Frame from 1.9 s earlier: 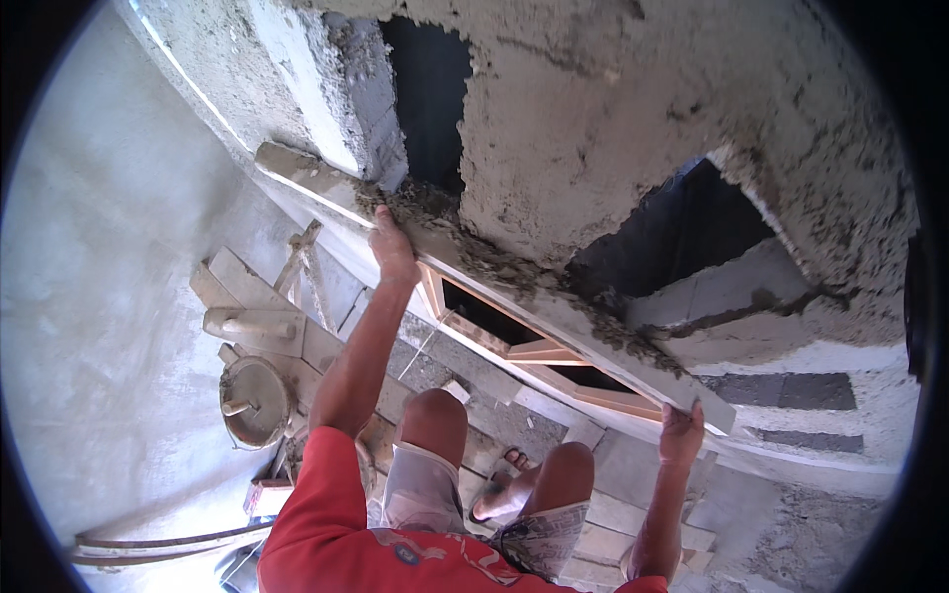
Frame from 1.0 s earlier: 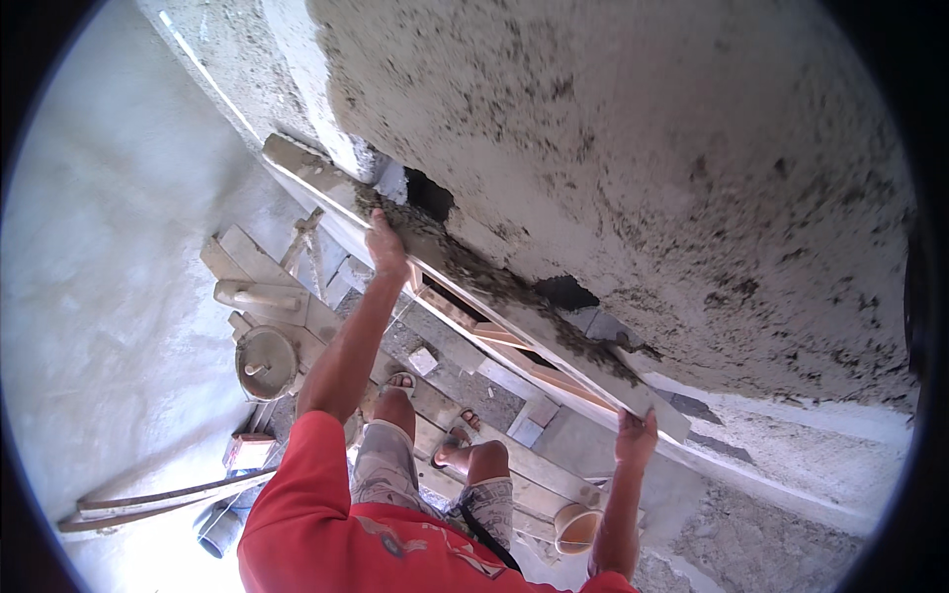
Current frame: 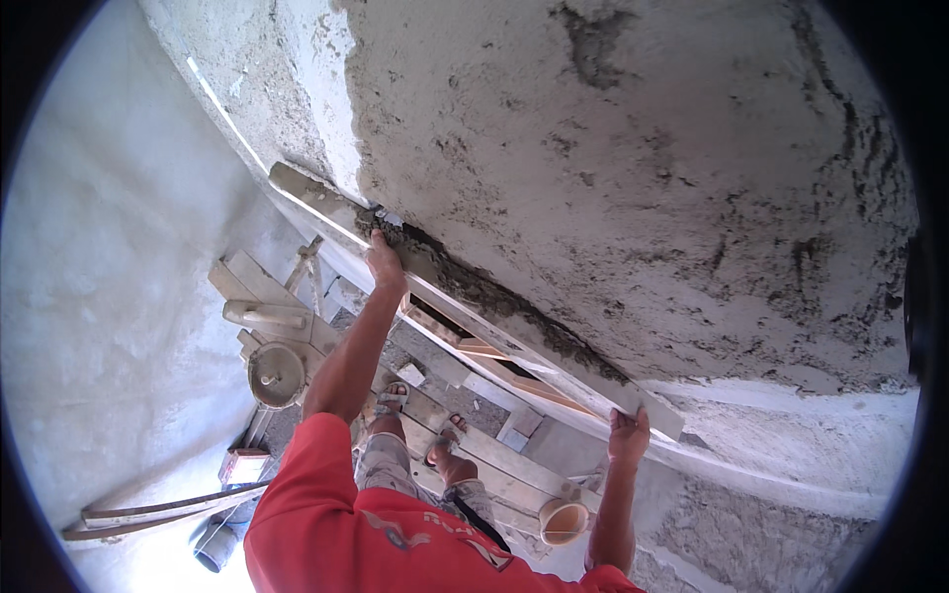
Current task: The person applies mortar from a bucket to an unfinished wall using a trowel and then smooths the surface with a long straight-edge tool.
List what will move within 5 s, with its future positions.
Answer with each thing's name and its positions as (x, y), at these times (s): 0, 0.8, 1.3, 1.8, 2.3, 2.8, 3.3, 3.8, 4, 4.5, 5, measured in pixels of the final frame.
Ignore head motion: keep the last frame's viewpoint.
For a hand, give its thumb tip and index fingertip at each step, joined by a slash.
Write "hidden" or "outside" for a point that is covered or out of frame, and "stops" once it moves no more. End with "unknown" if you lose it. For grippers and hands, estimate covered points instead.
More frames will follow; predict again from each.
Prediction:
long straight-edge board: (482, 308) (526, 283) (486, 393) (466, 437) (466, 459) (402, 451) (357, 458) (326, 450) (260, 566) (239, 574) (268, 525)
left hand: (371, 229)/(388, 238) (404, 188)/(411, 207) (355, 324)/(375, 333) (356, 403)/(379, 402) (360, 429)/(379, 422) (333, 458)/(341, 430) (323, 468)/(323, 433) (302, 470)/(312, 447) (278, 474)/(288, 460) outside/(214, 540) (283, 509)/(273, 471)
right hand: (646, 410)/(638, 401) (722, 433)/(715, 418) (689, 467)/(679, 453) (722, 471)/(713, 452) (731, 473)/(733, 421) (508, 521)/(492, 447) (345, 583)/(290, 526) outside/(217, 549) outside/(206, 541) (250, 592)/(203, 549) (256, 590)/(201, 548)

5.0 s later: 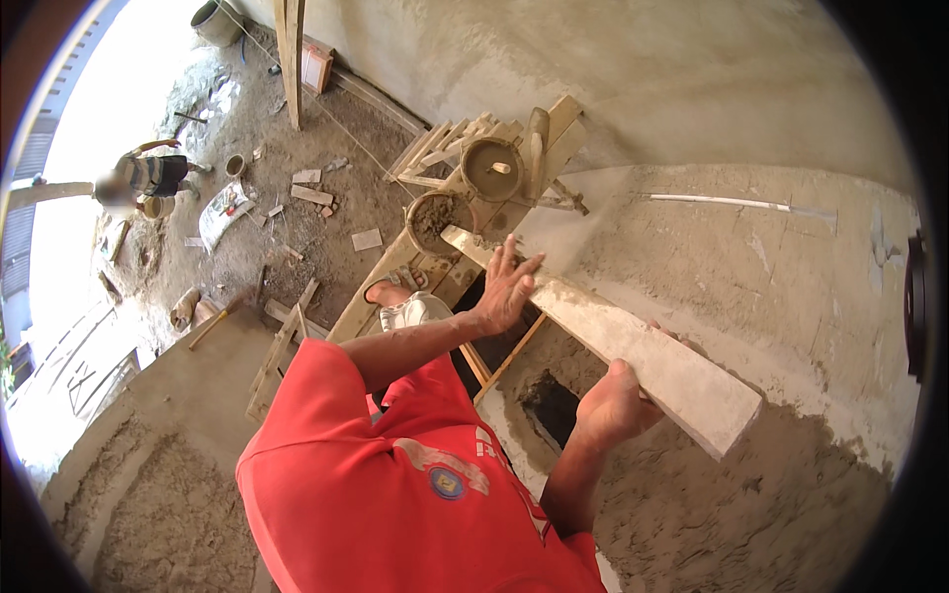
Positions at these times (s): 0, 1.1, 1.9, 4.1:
long straight-edge board: (593, 322) (634, 396) (635, 459) (567, 551)
left hand: (530, 281)/(538, 254) (457, 218)/(454, 219) (437, 221)/(441, 201) (458, 259)/(453, 258)
right hand: (623, 364)/(688, 340) outside/(818, 555) (711, 590)/(749, 562) (561, 564)/(583, 571)

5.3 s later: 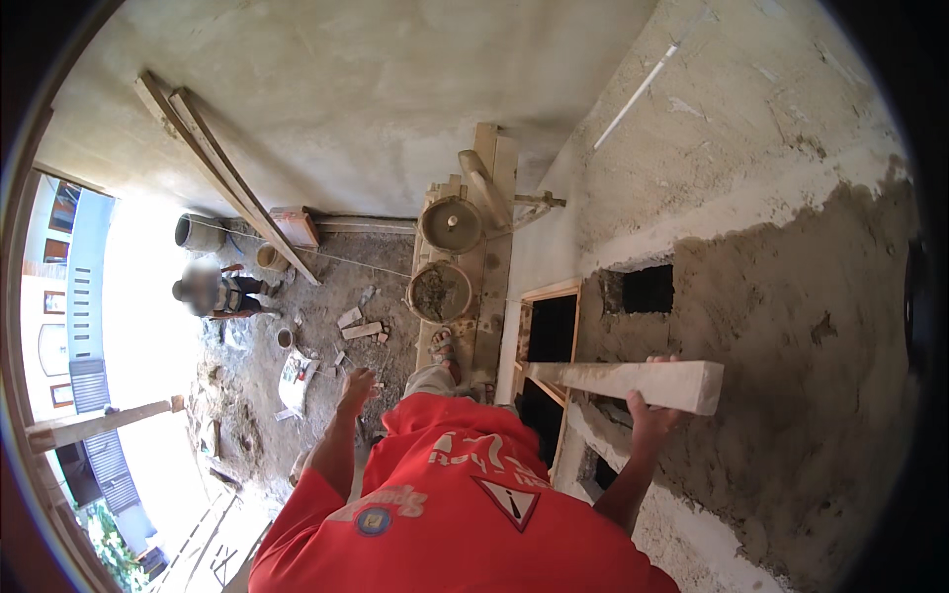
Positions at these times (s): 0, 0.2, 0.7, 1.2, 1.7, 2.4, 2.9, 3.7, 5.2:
long straight-edge board: (615, 381) (623, 327) (626, 216) (604, 147) (600, 146) (617, 171) (623, 173) (616, 173) (631, 174)
left hand: (371, 370)/(371, 370) (353, 361)/(355, 361) (335, 397)/(337, 398) (360, 403)/(363, 406) (365, 399)/(368, 402) (363, 352)/(364, 356) (367, 375)/(369, 379) (359, 367)/(360, 371) (387, 394)/(389, 399)
right hand: (633, 395)/(672, 359) (642, 330)/(682, 289) (646, 172)/(669, 168) (622, 82)/(640, 80) (628, 85)/(654, 83) (664, 118)/(678, 129) (656, 119)/(666, 127) (656, 115)/(665, 122) (535, 264)/(528, 262)

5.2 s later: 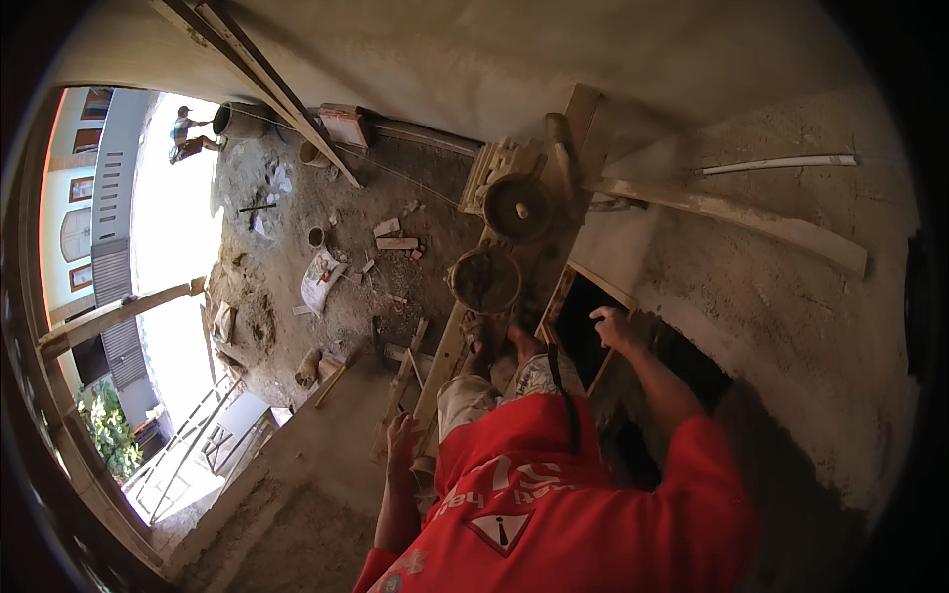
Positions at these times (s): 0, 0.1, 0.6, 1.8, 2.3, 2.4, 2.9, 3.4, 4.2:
wooden-handled trowel: (520, 211) (520, 211) (525, 206) (547, 211) (573, 306) (579, 347) (557, 430) (559, 438) (572, 433)
bucket of wet mortar: (517, 208) (517, 208) (517, 208) (517, 208) (517, 208) (517, 208) (521, 205) (549, 246) (434, 334)
left hand: (408, 417)/(409, 412) (406, 432)/(407, 430) (429, 492)/(431, 493) (403, 429)/(404, 430) (471, 259)/(460, 252) (481, 231)/(466, 223) (536, 197)/(531, 204) (566, 249)/(566, 241) (440, 324)/(449, 337)
right hand: (600, 324)/(594, 314) (556, 310)/(550, 297) (533, 214)/(530, 205) (548, 221)/(554, 212) (574, 329)/(581, 324) (578, 374)/(584, 370) (550, 454)/(551, 455) (540, 398)/(541, 394) (485, 381)/(486, 374)

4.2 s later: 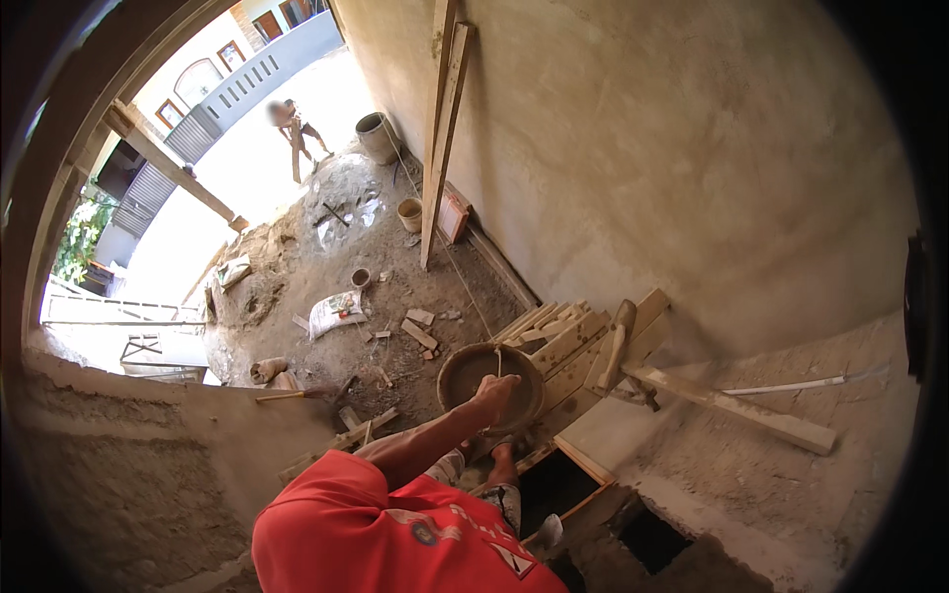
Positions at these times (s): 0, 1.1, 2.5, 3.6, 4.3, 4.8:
wooden-handled trowel: (546, 534) hidden (406, 592) (348, 592) outside (303, 590)
bucket of wet mortar: (491, 388) (503, 421) (528, 524) (484, 539) (448, 532) (459, 493)
left hand: (518, 374)/(514, 391) (543, 412)/(539, 421) (555, 519)/(543, 518) (499, 537)/(492, 535) (435, 542)/(441, 535) (442, 500)/(450, 494)
right hand: (496, 456)/(495, 453) (559, 505)/(556, 506) (386, 589)/(379, 589) (330, 583)/(323, 583) (297, 592)/(290, 592) (282, 590)/(278, 590)

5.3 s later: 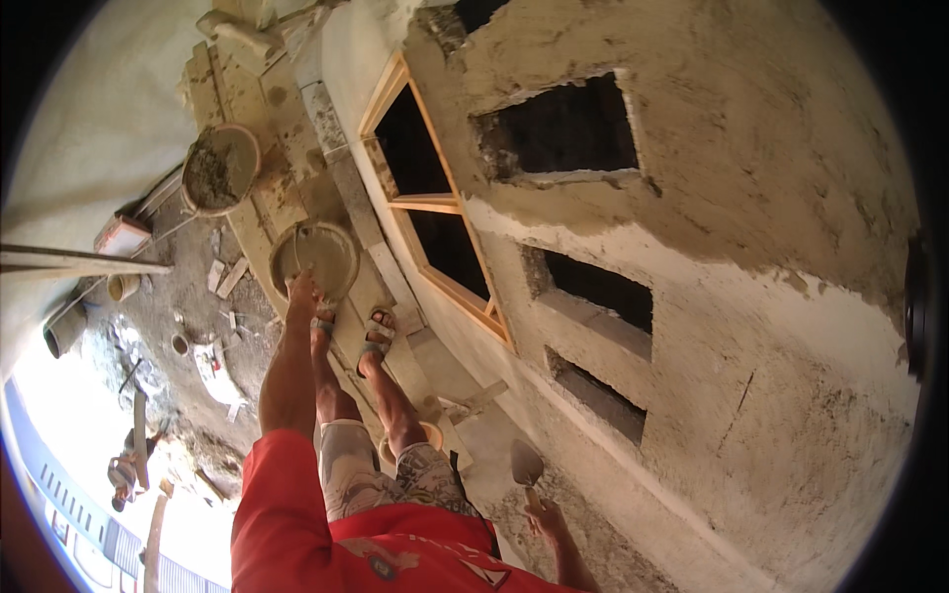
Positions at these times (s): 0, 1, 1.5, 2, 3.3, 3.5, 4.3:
wooden-handled trowel: (528, 474) (340, 242) (326, 263) (312, 267) (322, 265) (322, 269) (311, 271)
bucket of wet mortar: (314, 262) (292, 273) stops
left hand: (310, 265)/(309, 268) (390, 373)/(388, 365) (385, 358)/(389, 351) (376, 358)/(382, 350) stops
right hand: (527, 507)/(530, 508) (362, 260)/(363, 248) (350, 281)/(348, 268) (337, 276)/(337, 271) (348, 288)/(345, 273) (343, 272)/(347, 265) (332, 276)/(328, 267)

